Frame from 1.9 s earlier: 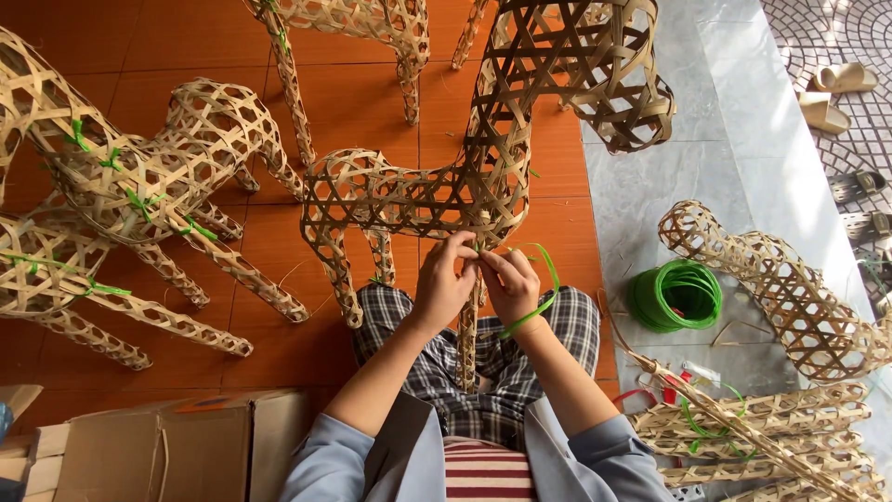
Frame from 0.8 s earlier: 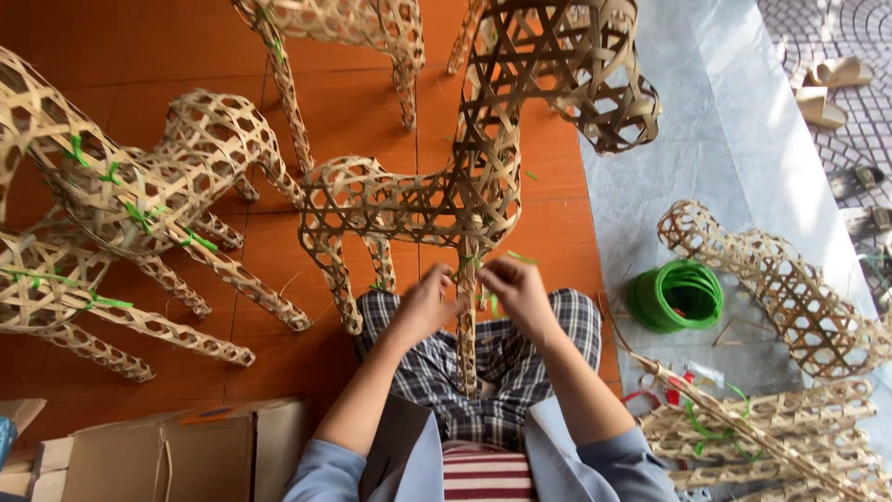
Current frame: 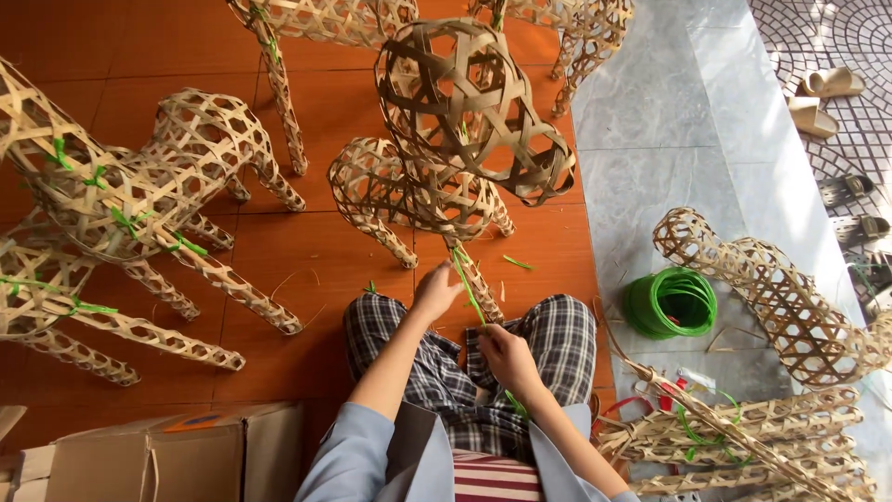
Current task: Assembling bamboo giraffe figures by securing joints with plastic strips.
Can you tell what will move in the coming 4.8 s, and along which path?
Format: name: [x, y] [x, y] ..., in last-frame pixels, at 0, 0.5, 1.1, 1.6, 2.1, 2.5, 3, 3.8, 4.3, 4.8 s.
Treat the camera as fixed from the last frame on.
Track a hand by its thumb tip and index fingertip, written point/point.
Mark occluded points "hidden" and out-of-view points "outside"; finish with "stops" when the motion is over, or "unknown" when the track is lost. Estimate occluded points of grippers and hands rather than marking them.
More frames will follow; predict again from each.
woven bamboo giraffe figure: [449, 167] [449, 167] [449, 167] [449, 167] [449, 167] [449, 167] [449, 167] [449, 167] [449, 167] [466, 152]
green plastic strip: [477, 307] [472, 282] [472, 282] [472, 282] [472, 282] [478, 275] [478, 280] [472, 295] [485, 276] [483, 242]
scissors with yellow handles: hidden hidden hidden [596, 380] [607, 371] [618, 353] [527, 337] [604, 352] [629, 404] [629, 404]
left hand: [466, 285]/[458, 273] [420, 339]/[420, 333] [410, 310]/[394, 312] [453, 361]/[447, 359] [446, 311]/[449, 312] [470, 249]/[464, 262] [462, 261]/[469, 267] [453, 278]/[457, 286] [500, 279]/[504, 282] [461, 207]/[440, 205]

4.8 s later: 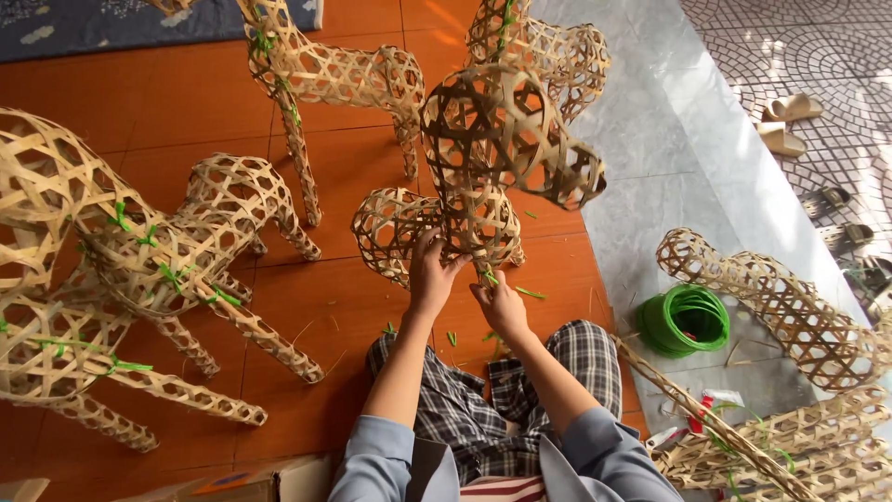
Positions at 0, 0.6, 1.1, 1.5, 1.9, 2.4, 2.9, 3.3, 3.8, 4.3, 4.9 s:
woven bamboo giraffe figure: [471, 202] [474, 203] [465, 203] [460, 208] [461, 202] [467, 200] [463, 200] [469, 201] [477, 214] stops
green plastic strip: [491, 286] [508, 287] [491, 286] [487, 286] [512, 262] [502, 239] [483, 230] [480, 237] [497, 241] [470, 246] [471, 244]
left hand: [470, 254]/[449, 253] [468, 247]/[466, 233] [478, 252]/[457, 249] [479, 238]/[479, 236] [474, 237]/[476, 237] [475, 239]/[479, 233] [474, 239]/[479, 245] [471, 232]/[477, 240] [482, 252]/[489, 251] [484, 265]/[483, 262] [464, 256]/[466, 249]
right hand: [470, 287]/[487, 281] [473, 287]/[479, 280] [474, 293]/[478, 286] [471, 296]/[478, 284] [510, 269]/[509, 275] [508, 249]/[507, 242] [481, 238]/[478, 236] [488, 251]/[483, 234] [503, 234]/[504, 235] [488, 250]/[481, 255] [487, 248]/[479, 249]

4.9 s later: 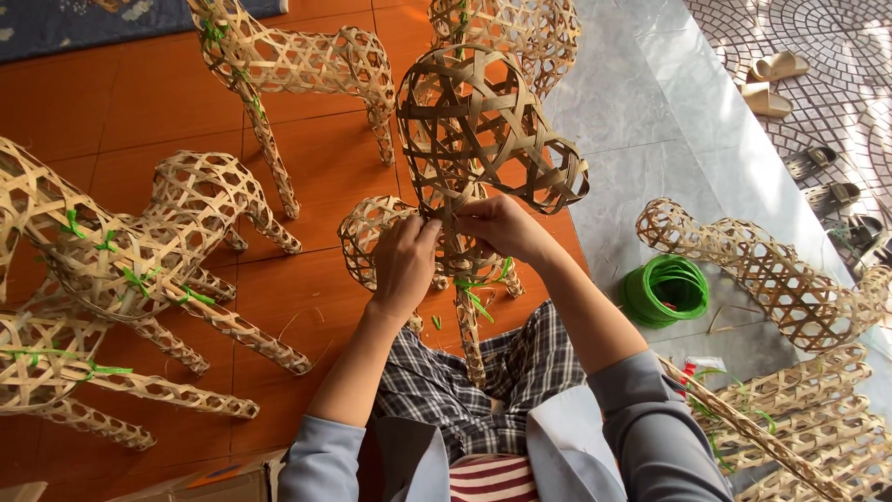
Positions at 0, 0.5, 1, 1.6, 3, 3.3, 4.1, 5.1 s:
green plastic strip: [443, 220] [447, 224] [465, 225] [409, 268] [448, 281] [443, 296] [434, 298] [458, 240]
left hand: [437, 232]/[438, 225] [440, 246]/[445, 250] [460, 231]/[462, 233] [447, 240]/[443, 240] [451, 237]/[449, 237] [461, 252]/[451, 259] [443, 243]/[445, 232] [449, 235]/[453, 234]
right hand: [460, 223]/[452, 224] [459, 224]/[453, 221] [468, 242]/[463, 210] [467, 234]/[453, 228] [465, 237]/[453, 221] [481, 221]/[481, 220] [461, 246]/[455, 232] [452, 260]/[455, 231]

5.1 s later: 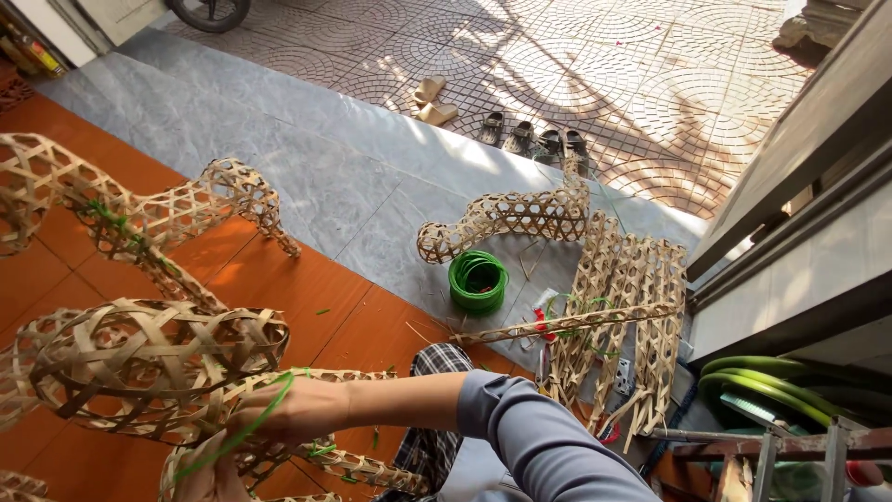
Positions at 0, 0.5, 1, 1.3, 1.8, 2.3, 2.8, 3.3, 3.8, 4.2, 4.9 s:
woven bamboo giraffe figure: [188, 404] [187, 373] [190, 393] [210, 397] [216, 403] [175, 415] [186, 388] [203, 385] [151, 416] [150, 416] [188, 402]
green plastic strip: [244, 430] [326, 403] [378, 380] [242, 435] [251, 431] [201, 427] [193, 426] [183, 430] [182, 435] [189, 435] [206, 432]
scissors with yellow handles: hidden [540, 379] [540, 379] [540, 379] [540, 379] [540, 379] [552, 369] [540, 383] [498, 352] [446, 360] [278, 413]
right hand: [251, 452]/[231, 428] [230, 432]/[213, 424] [231, 428]/[225, 433] [243, 405]/[212, 408] outside [385, 464]/[379, 464] [549, 386]/[548, 380] [533, 409]/[544, 383] [518, 367]/[521, 353] [453, 374]/[457, 364] [297, 432]/[302, 416]

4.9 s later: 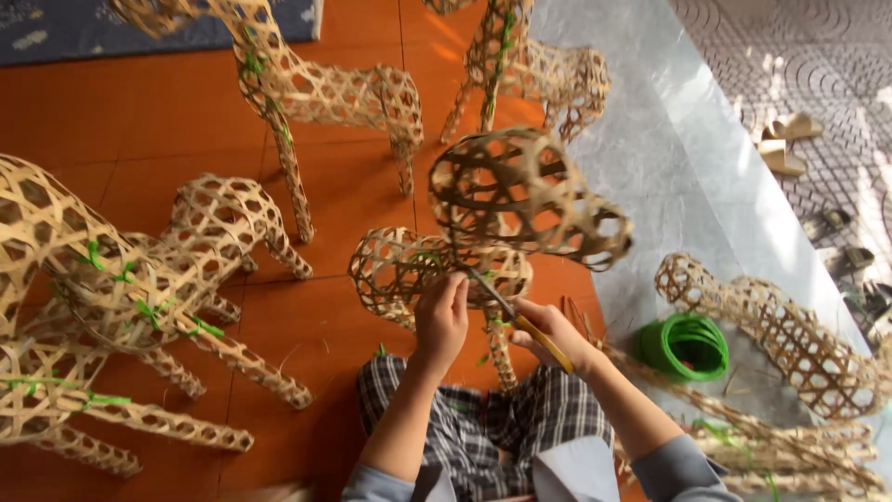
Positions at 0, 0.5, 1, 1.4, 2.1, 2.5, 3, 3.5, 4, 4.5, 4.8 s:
woven bamboo giraffe figure: [474, 244] [494, 242] [494, 242] [490, 247] [504, 240] [513, 240] [495, 240] [490, 244] [480, 258] [472, 262] [471, 262]
green plastic strip: [463, 275] [463, 298] [500, 362] [532, 352] [516, 349] [507, 323] [512, 314] [504, 303] [495, 303] [484, 299] [479, 304]
scissors with yellow handles: [523, 321] [633, 436] hidden hidden hidden hidden hidden hidden hidden hidden hidden
left hand: [465, 282]/[470, 284] [473, 300]/[480, 303] [483, 350]/[491, 354] [486, 314]/[479, 295] [503, 294]/[514, 294] [505, 279]/[512, 297] [493, 279]/[510, 291] [491, 297]/[508, 301] [492, 323]/[512, 318] [477, 317]/[481, 317] [467, 314]/[465, 325]
right hand: [506, 338]/[511, 327] [619, 443]/[635, 442] [510, 369]/[511, 369] [540, 322]/[540, 322] [512, 287]/[507, 285] [521, 278]/[508, 284] [515, 273]/[504, 274] [496, 286]/[494, 293] [480, 301]/[480, 308] [483, 308]/[475, 314] [485, 308]/[481, 317]

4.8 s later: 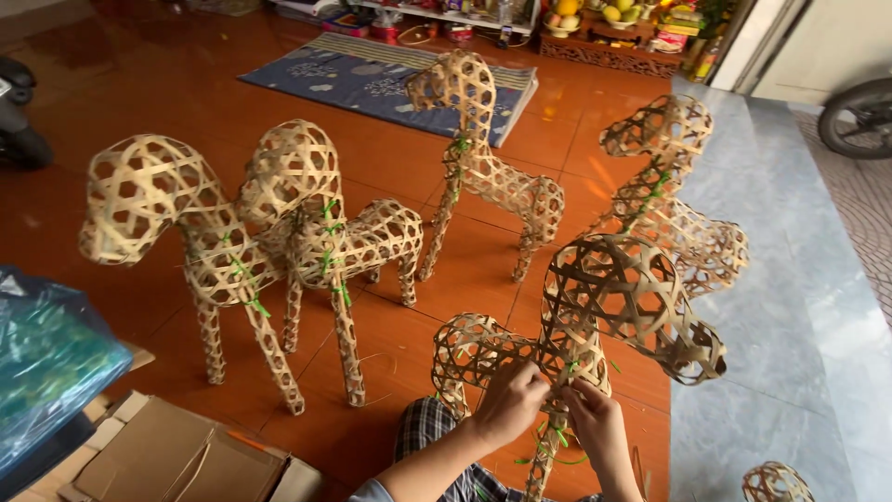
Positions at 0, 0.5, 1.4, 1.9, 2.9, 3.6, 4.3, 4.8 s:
woven bamboo giraffe figure: [571, 342] [564, 351] [565, 332] [558, 328] [568, 341] [567, 350] [592, 350] [578, 353]
green plastic strip: [562, 383] [554, 393] [561, 392] [540, 388] [540, 430] [537, 434] [590, 441] [581, 382]
left hand: [548, 387]/[542, 395] [534, 407]/[530, 410] [557, 413]/[556, 404] [542, 409]/[545, 394] [546, 391]/[550, 394] [565, 412]/[565, 421] [566, 404]/[568, 420] [566, 412]/[568, 407]

